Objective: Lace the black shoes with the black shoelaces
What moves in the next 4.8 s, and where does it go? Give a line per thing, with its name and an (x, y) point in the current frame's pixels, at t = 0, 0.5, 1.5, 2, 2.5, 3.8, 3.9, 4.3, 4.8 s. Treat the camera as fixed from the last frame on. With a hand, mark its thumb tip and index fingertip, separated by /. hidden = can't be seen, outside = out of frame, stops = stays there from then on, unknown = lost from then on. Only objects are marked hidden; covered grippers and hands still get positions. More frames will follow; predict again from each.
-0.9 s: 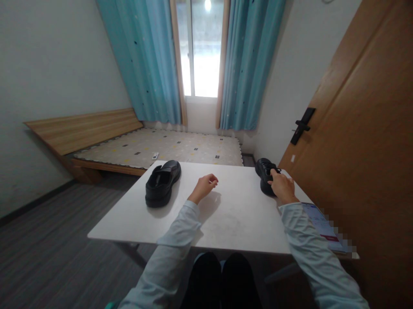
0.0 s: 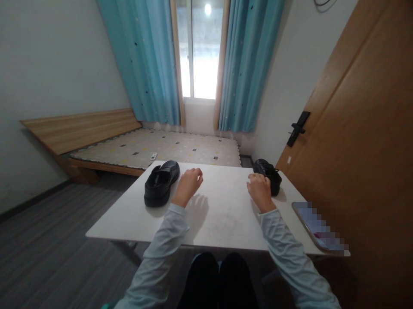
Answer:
black shoe: (161, 183) (163, 176) (197, 170) (219, 189) (223, 189) (226, 196) stops
gray insole: hidden hidden (161, 185) (161, 185) (161, 185) (169, 181) (170, 182) (169, 179) (218, 181)
left hand: (200, 177)/(202, 176) (168, 188)/(166, 177) (202, 180)/(207, 183) (235, 202)/(236, 206) (237, 204)/(239, 202) (163, 193)/(166, 186) (164, 195)/(163, 187) (161, 188)/(160, 188) (213, 191)/(216, 182)
right hand: (250, 182)/(249, 179) (228, 193)/(225, 192) (228, 194)/(225, 194) (234, 184)/(233, 182) stops

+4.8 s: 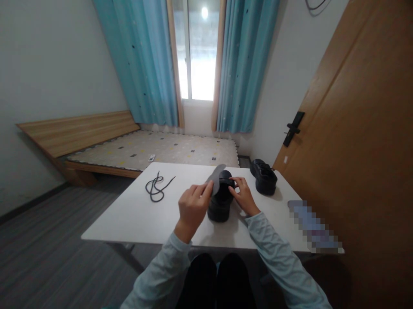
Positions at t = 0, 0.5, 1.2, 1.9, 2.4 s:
black shoe: (221, 197) (222, 201) (222, 201) (240, 188) (234, 206)
gray insole: (213, 181) (235, 192) (235, 203) (228, 211) (210, 215)
left hand: (209, 191)/(212, 183) (236, 217)/(239, 212) (226, 175)/(230, 161) (219, 173)/(224, 178) (223, 180)/(230, 186)
right hand: (230, 187)/(229, 179) (238, 182)/(236, 181) (233, 190)/(231, 186) (236, 192)/(229, 191) (232, 186)/(229, 186)

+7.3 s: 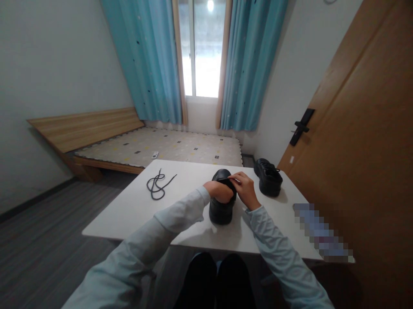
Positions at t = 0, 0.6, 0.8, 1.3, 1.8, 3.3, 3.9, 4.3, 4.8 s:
black shoelace: (157, 185) (157, 185) (157, 185) (155, 185) (159, 180) (189, 180) stops
right hand: (231, 179)/(227, 179) (231, 180)/(227, 180) (231, 181)/(227, 180) (231, 183)/(227, 183) (229, 188)/(227, 189) (220, 181)/(217, 180) stops

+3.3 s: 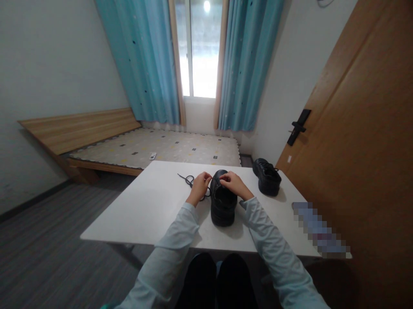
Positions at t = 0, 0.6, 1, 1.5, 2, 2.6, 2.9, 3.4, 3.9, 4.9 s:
black shoe: (223, 198) (222, 199) (222, 199) (222, 199) (222, 199) (224, 198) (225, 199) (225, 206) stops
left hand: (211, 178)/(211, 179) (213, 180)/(213, 180) (212, 179)/(216, 179) (214, 179)/(217, 176) (217, 177)/(220, 177) (220, 176)/(221, 178) (227, 176)/(228, 176) (229, 179)/(230, 183) (230, 184)/(232, 184) (231, 185)/(233, 187)
right hand: (221, 181)/(218, 180) (221, 180)/(218, 178) (219, 180)/(216, 179) (220, 180)/(217, 180) (222, 178)/(220, 179) (232, 170)/(233, 172) (230, 172)/(231, 174) (230, 178)/(232, 178) (237, 184)/(238, 184) (236, 183)/(238, 183)

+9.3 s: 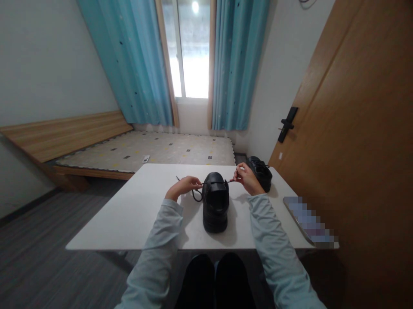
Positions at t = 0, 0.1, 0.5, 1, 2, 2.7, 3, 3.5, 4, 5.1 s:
black shoelace: (199, 188) (198, 185) (195, 181) (199, 180) (197, 175) (187, 173) (180, 186) (194, 194) (215, 171) (210, 170)
left hand: (202, 187)/(200, 188) (197, 187)/(197, 189) (178, 180)/(179, 180) (186, 176)/(186, 180) (189, 175)/(187, 178) (135, 169)/(137, 169) (131, 153)/(125, 153) (207, 168)/(204, 164) (222, 171)/(221, 170) (220, 151)/(217, 151)
right hand: (235, 167)/(239, 169) (234, 167)/(238, 169) (250, 160)/(252, 164) (262, 157)/(263, 161) (224, 173)/(224, 174) (227, 176)/(230, 179) (229, 171)/(236, 173) (228, 168)/(231, 166) (223, 172)/(228, 168) (219, 174)/(220, 176)

